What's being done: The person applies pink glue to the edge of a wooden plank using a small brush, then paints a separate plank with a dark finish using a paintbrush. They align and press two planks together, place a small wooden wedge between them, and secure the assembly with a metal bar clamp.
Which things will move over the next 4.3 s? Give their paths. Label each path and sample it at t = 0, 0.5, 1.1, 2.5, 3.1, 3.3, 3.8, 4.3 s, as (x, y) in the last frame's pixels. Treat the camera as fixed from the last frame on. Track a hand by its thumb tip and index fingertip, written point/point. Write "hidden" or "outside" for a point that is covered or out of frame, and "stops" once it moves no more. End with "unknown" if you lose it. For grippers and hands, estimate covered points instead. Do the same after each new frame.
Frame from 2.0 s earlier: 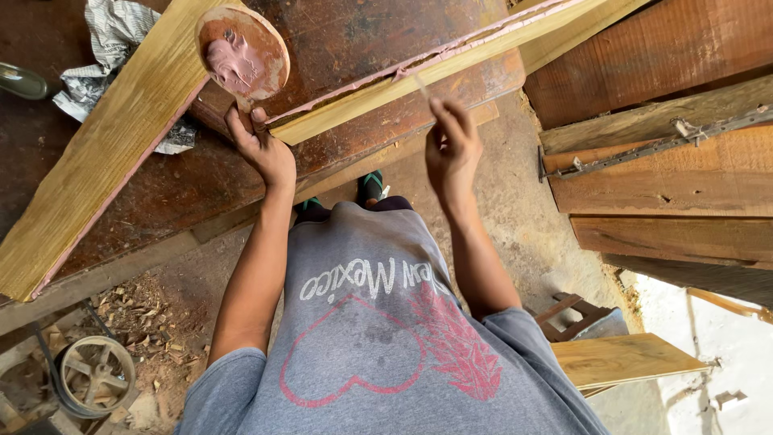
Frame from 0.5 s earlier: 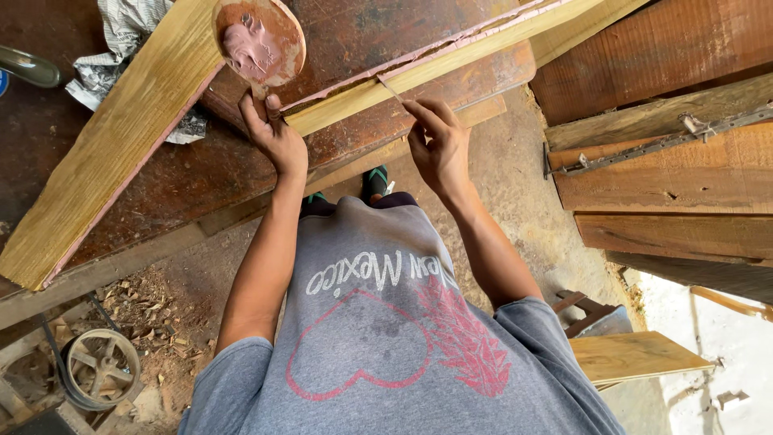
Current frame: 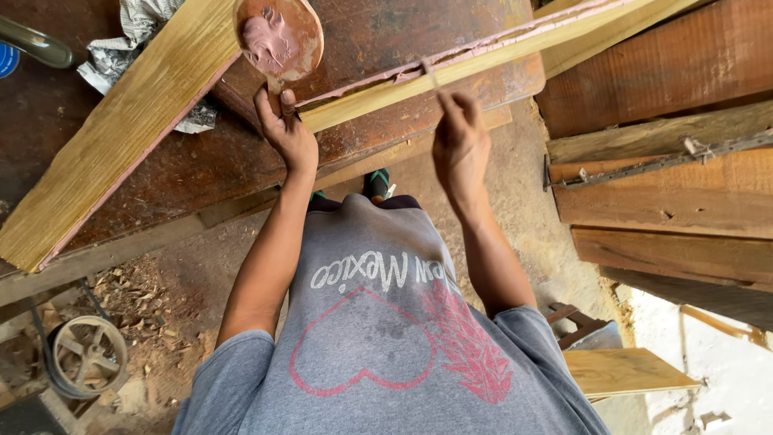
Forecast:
round wooden palette with pink glue: (279, 36) (284, 39) (280, 36) (297, 34) (299, 40) (296, 38) (296, 51) (297, 48)
thin metal putty knife: (434, 80) (424, 101) (413, 97) (304, 67) (315, 100) (385, 94) (402, 89) (378, 117)
wide light wooden plank: (471, 60) (488, 57) (478, 57) (478, 59) (480, 59) (485, 50) (467, 62) (474, 58)
right hand: (451, 116)/(444, 97) (429, 131)/(423, 109) (425, 131)/(416, 110) (339, 83)/(310, 70) (356, 109)/(338, 97) (406, 119)/(397, 102) (417, 126)/(410, 106) (391, 140)/(380, 119)

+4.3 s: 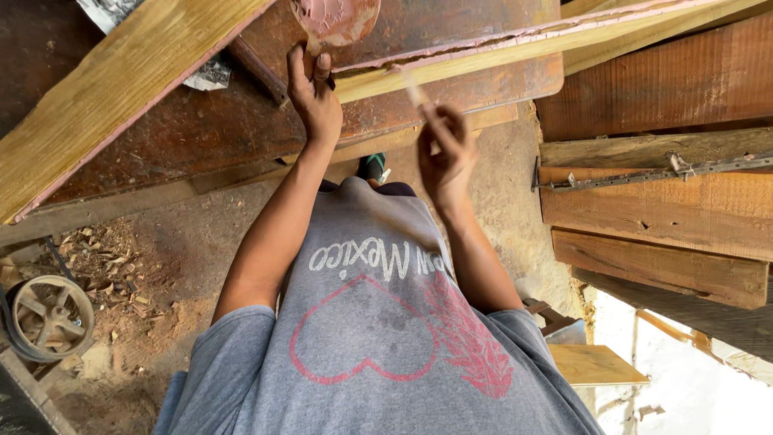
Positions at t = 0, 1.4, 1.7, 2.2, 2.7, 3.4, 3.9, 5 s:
round wooden palette with pink glue: (336, 12) (334, 18) (335, 24) (333, 25) (329, 23) outside (249, 29) (334, 73)
thin metal putty knife: (418, 97) (398, 73) (373, 87) (368, 88) (342, 110) (672, 73) outside outside
wide light wooden plank: (519, 47) (531, 43) (529, 45) (529, 46) (518, 48) (522, 36) (463, 21) (485, 34)
left hand: (324, 55)/(318, 44) (323, 56)/(316, 39) (323, 62)/(320, 45) (323, 59)/(314, 40) (319, 55)/(315, 42) (303, 50)/(295, 38) (296, 66)/(276, 60) (357, 114)/(344, 117)
right hand: (426, 122)/(421, 98) (416, 118)/(410, 95) (386, 125)/(375, 105) (391, 123)/(379, 100) (375, 145)/(355, 118) (649, 88)/(658, 76) outside outside

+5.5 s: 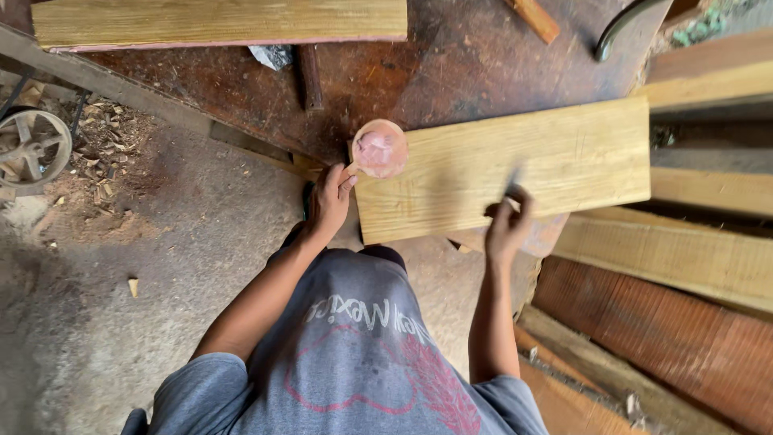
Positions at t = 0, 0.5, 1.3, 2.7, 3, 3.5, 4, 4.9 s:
round wooden palette with pink glue: (379, 149) (380, 175) (317, 147) outside stops
thin metal putty knife: (513, 184) (398, 193) (475, 196) outside stops
cut-down container with blue label: hidden hidden hidden outside outside outside outside (102, 209)
left hand: (354, 178)/(344, 166) (350, 193)/(344, 183) (290, 172)/(284, 166) outside outside outside outside (17, 207)/(49, 157)
right hand: (506, 200)/(513, 186) (398, 214)/(397, 200) (464, 211)/(474, 195) outside outside outside outside (35, 279)/(38, 283)

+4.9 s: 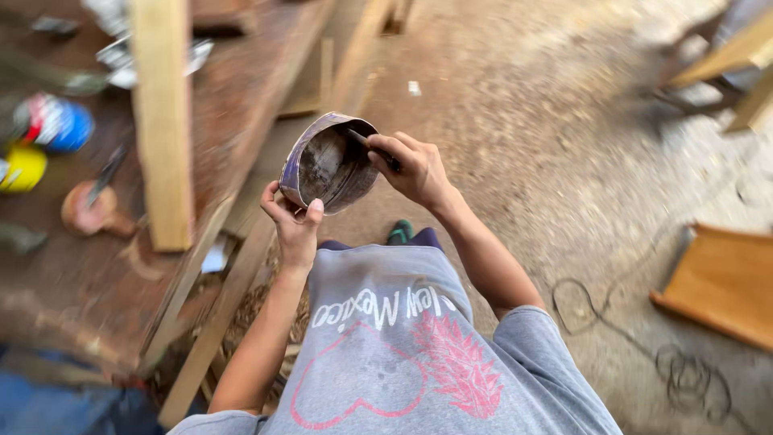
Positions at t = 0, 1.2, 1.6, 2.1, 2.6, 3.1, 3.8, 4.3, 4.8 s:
cut-down container with blue label: (330, 163) outside outside (749, 118) (752, 109) (762, 101) outside outside outside
dark-handled paintbrush: (372, 147) outside outside outside outside outside outside outside outside
left hand: (317, 204)/(279, 184) outside/(769, 77) outside/(758, 103) (757, 121)/(709, 117) (763, 112)/(713, 110) outside/(724, 103) outside outside outside
right hand: (371, 157)/(371, 144) outside outside outside outside outside outside outside outside

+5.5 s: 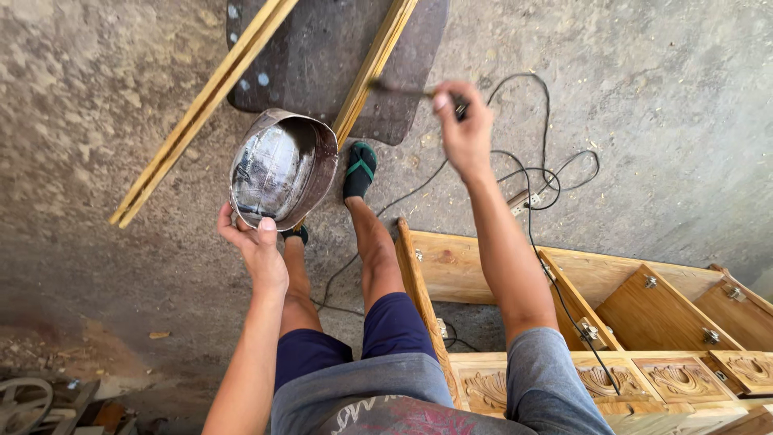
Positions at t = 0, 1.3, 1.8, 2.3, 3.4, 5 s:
cut-down container with blue label: (284, 170) (303, 139) (305, 143) (308, 137) (245, 207) (255, 205)
dark-handled paintbrush: (417, 93) hidden hidden hidden (298, 157) hidden
left hand: (266, 221)/(228, 204) (287, 187)/(243, 170) (291, 186)/(248, 171) (293, 186)/(249, 169) (252, 254)/(200, 242) (258, 249)/(216, 241)
right hand: (439, 94)/(441, 88) outside unknown

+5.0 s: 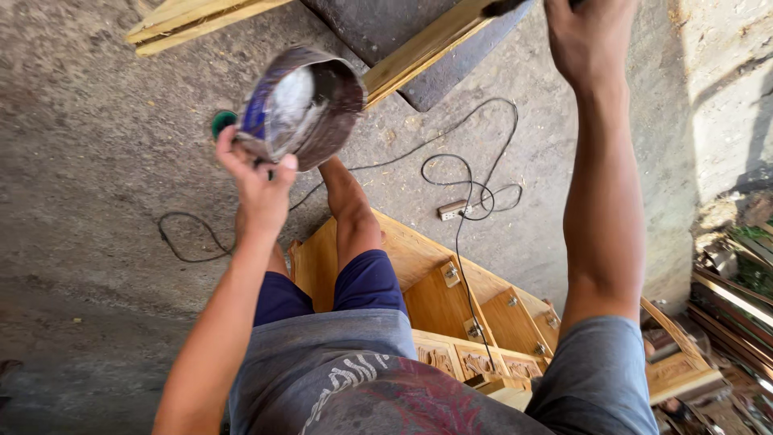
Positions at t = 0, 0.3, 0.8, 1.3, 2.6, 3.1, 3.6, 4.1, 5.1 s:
cut-down container with blue label: (302, 109) (363, 92) (342, 88) (311, 92) (393, 57) (380, 41) (370, 49) (388, 41) (489, 7)
dark-handled paintbrush: hidden (440, 66) (449, 59) (468, 19) outside outside outside outside outside
left hand: (291, 159)/(230, 131) (347, 147)/(287, 105) (328, 143)/(265, 98) (302, 141)/(245, 112) (380, 96)/(320, 57) (362, 84)/(302, 48) (351, 92)/(294, 58) (368, 86)/(314, 53) (469, 62)/(411, 7)

